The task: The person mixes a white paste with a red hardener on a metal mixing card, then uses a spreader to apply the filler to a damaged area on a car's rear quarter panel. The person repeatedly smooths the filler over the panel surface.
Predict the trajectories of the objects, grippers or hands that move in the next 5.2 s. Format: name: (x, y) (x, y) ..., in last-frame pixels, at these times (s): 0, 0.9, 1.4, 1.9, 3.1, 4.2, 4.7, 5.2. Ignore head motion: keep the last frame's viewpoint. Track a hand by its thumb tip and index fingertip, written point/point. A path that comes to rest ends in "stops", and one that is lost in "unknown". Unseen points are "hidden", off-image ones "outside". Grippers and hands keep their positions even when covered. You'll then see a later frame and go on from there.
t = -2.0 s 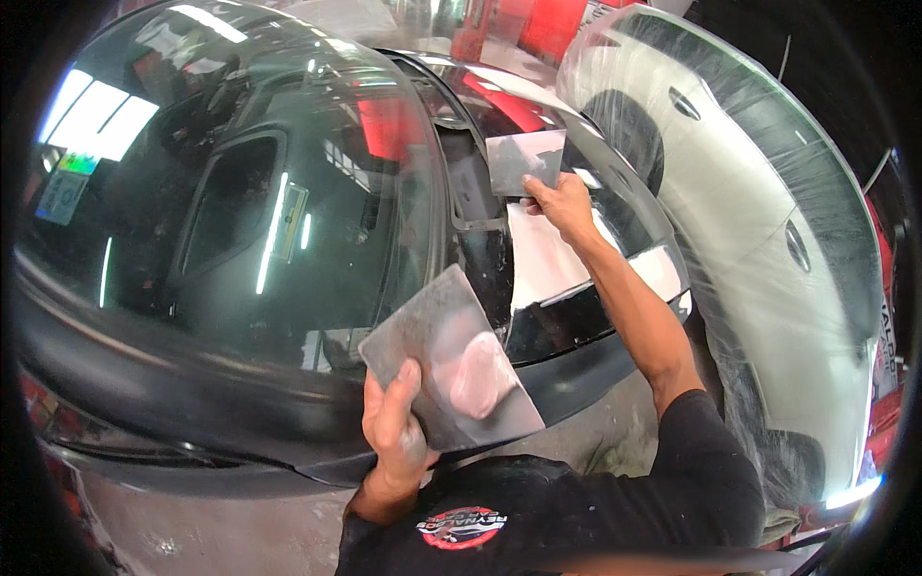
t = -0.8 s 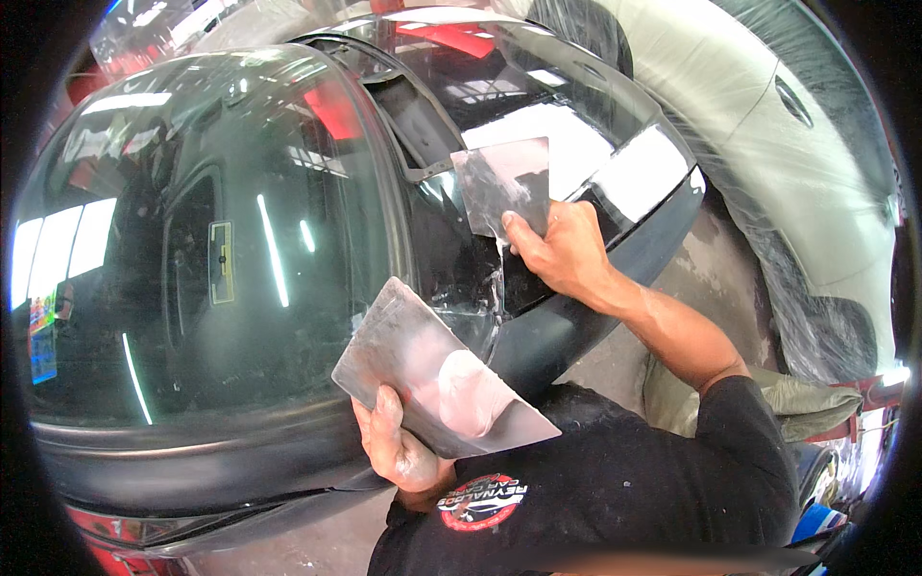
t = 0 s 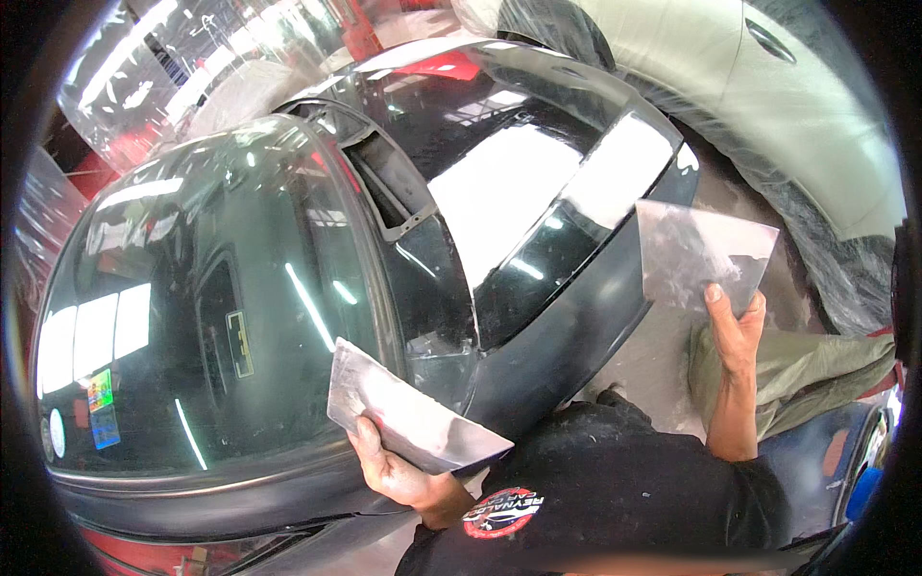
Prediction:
metal mixing card with pink filler blob: (403, 412) (450, 340) (458, 345) (405, 379) (433, 395) (436, 399) stops
thin metal filler spreader: (702, 256) (640, 276) (565, 323) (554, 190) (476, 176) (483, 173) (495, 218) (475, 208)
left hand: (357, 431)/(349, 397) (408, 356)/(399, 329) (439, 359)/(427, 329) (378, 416)/(350, 382) (393, 426)/(388, 380) (393, 427)/(382, 381) (396, 437)/(384, 387) (390, 436)/(377, 389)
right hand: (708, 287)/(709, 270) (658, 306)/(651, 271) (581, 372)/(534, 368) (580, 209)/(514, 192) (496, 178)/(451, 171) (506, 181)/(458, 169) (515, 220)/(474, 212) (504, 209)/(462, 201)

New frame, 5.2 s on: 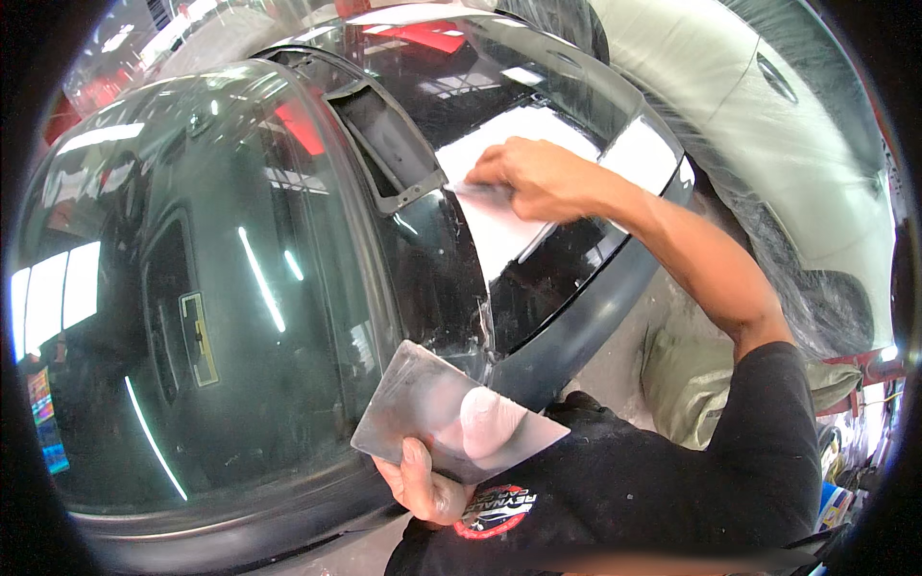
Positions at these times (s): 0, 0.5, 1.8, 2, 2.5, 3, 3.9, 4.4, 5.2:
metal mixing card with pink filler blob: (449, 416) (442, 415) (428, 415) (433, 409) (432, 410) (427, 418) (430, 405) (450, 323) (385, 391)
thin metal filler spreader: (487, 189) (556, 237) (547, 270) (555, 131) (487, 147) (579, 216) (536, 268) (627, 271) (573, 123)
left hand: (400, 454)/(372, 394) (391, 445)/(366, 393) (374, 441)/(350, 398) (378, 437)/(356, 391) (376, 442)/(355, 399) (368, 440)/(349, 402) (377, 430)/(358, 388) (409, 346)/(383, 312) (360, 445)/(324, 425)
right hand: (520, 195)/(472, 178) (582, 251)/(523, 211) (577, 299)/(519, 266) (582, 156)/(533, 125) (510, 151)/(467, 139) (606, 247)/(555, 225) (575, 287)/(515, 265) (639, 308)/(612, 295) (583, 152)/(538, 131)

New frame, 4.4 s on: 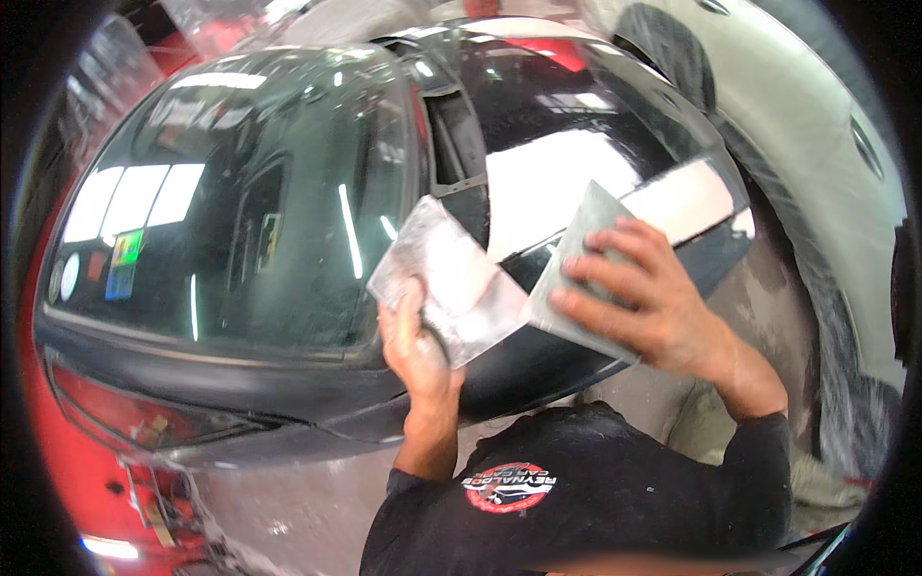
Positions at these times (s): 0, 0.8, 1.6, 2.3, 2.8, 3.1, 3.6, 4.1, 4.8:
metal mixing card with pink filler blob: (447, 284) (385, 322) (391, 354) (392, 356) (385, 353) stops
thin metal filler spreader: (594, 274) (597, 145) (570, 185) (542, 147) (592, 234) (629, 167) (564, 148) (513, 167) (598, 226)
left hand: (407, 288)/(400, 261) (346, 348)/(332, 332) (363, 377)/(339, 360) (362, 375)/(333, 363) (366, 369)/(336, 354) (355, 358)/(328, 347) (350, 368)/(324, 355) (382, 363)/(330, 355) (374, 369)/(344, 352)
right hand: (608, 316)/(564, 286) (605, 173)/(562, 148) (593, 194)/(551, 175) (571, 156)/(530, 143) (622, 263)/(566, 236) (650, 187)/(609, 158) (591, 155)/(554, 139) (539, 172)/(505, 156) (623, 251)/(572, 209)

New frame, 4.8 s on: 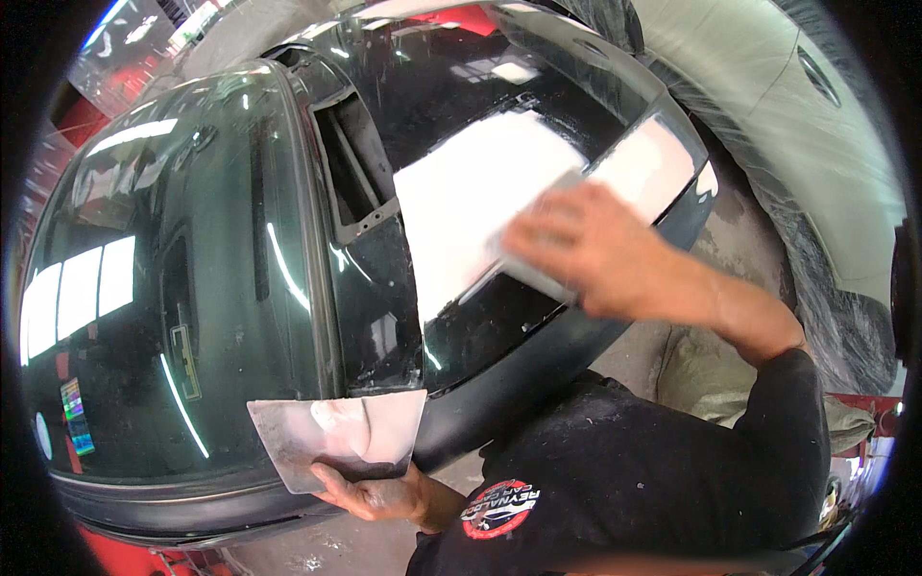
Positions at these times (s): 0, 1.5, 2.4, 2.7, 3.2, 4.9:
thin metal filler spreader: (545, 242) (474, 149) (506, 121) (541, 147) (510, 112) (502, 117)
left hand: (341, 460)/(307, 452) (312, 474)/(290, 460) (310, 473)/(294, 452) (323, 473)/(296, 464) (319, 477)/(297, 462) (309, 477)/(289, 459)
right hand: (578, 262)/(509, 231) (514, 158)/(458, 147) (536, 122)/(489, 113) (570, 159)/(521, 144) (544, 110)/(500, 109) (541, 123)/(493, 110)

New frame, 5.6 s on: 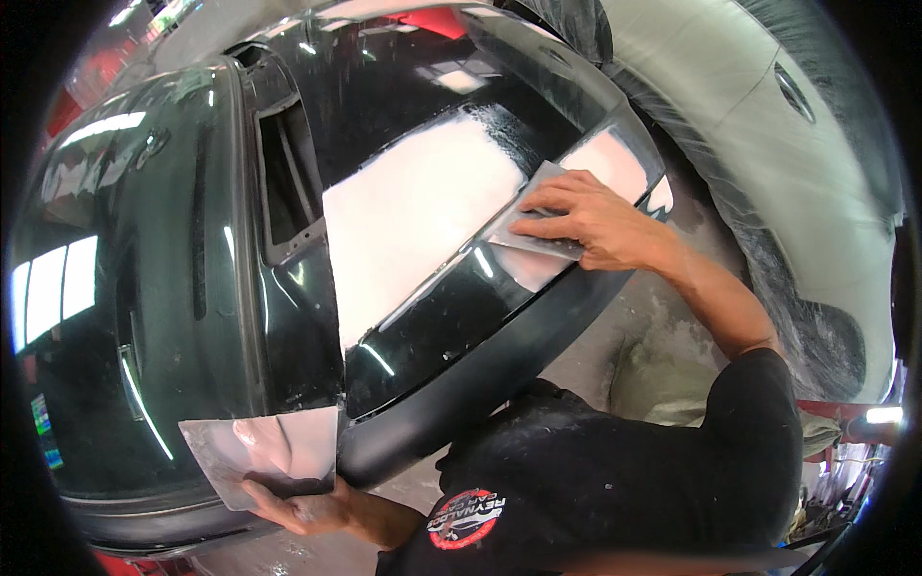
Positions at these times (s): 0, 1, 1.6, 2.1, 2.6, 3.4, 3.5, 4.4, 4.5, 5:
metal mixing card with pink filler blob: (265, 455) (266, 452) (271, 445) (272, 454) (351, 384) (293, 425) (293, 425) (289, 406) (293, 411) (299, 425)
thin metal filler spreader: (540, 215) (542, 186) (467, 122) (519, 181) (490, 403) (444, 188) (488, 216) (395, 151) (386, 159) (481, 261)
left hand: (254, 486)/(234, 472) (264, 479)/(238, 471) (252, 479)/(231, 460) (263, 485)/(240, 475) (307, 409)/(294, 369) (252, 456)/(240, 428) (255, 457)/(244, 427) (245, 428)/(237, 401) (252, 433)/(241, 403) (262, 449)/(242, 422)
right hand: (577, 241)/(517, 228) (564, 206)/(522, 183) (501, 131)/(446, 116) (547, 202)/(496, 182) (521, 429)/(475, 456) (487, 190)/(423, 175) (528, 237)/(457, 218) (430, 163)/(380, 151) (416, 161)/(374, 150) (522, 286)/(450, 270)

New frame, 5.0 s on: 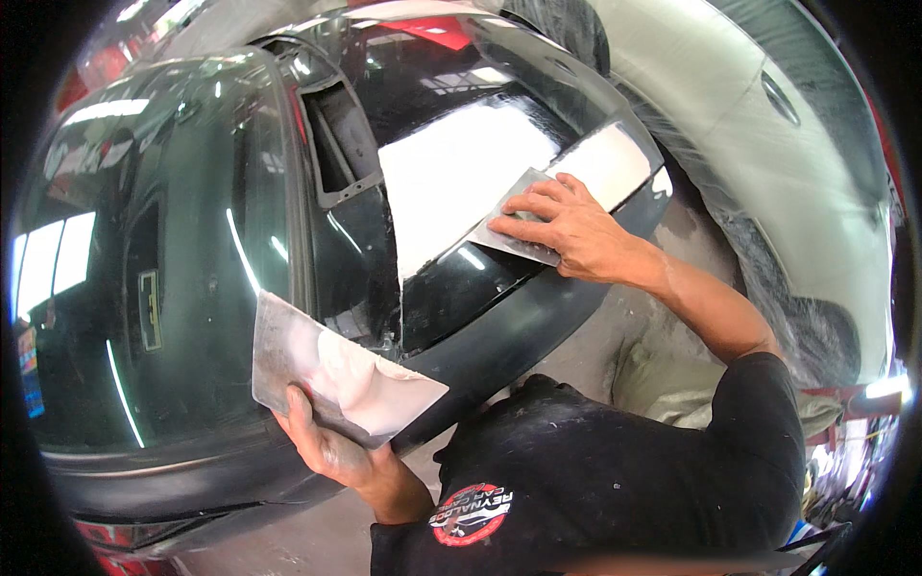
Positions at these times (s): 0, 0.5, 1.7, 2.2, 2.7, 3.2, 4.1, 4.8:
metal mixing card with pink filler blob: (337, 374) (356, 376) (414, 318) (423, 325) stops
thin metal filler spreader: (521, 219) (732, 257) (695, 172) (573, 182) (610, 181) (576, 195) (556, 203) (554, 201)
left hand: (295, 398)/(268, 373) (310, 385)/(298, 349) (422, 356)/(368, 359) (418, 367)/(383, 354) (432, 351)/(395, 354) (427, 355)/(388, 355) (477, 349)/(386, 381) (445, 348)/(403, 366)
right hand: (555, 245)/(495, 224) (726, 287)/(739, 242) (699, 202)/(694, 157) (596, 204)/(559, 178) (633, 209)/(593, 179) (611, 206)/(564, 192) (587, 228)/(541, 203) (583, 227)/(541, 208)

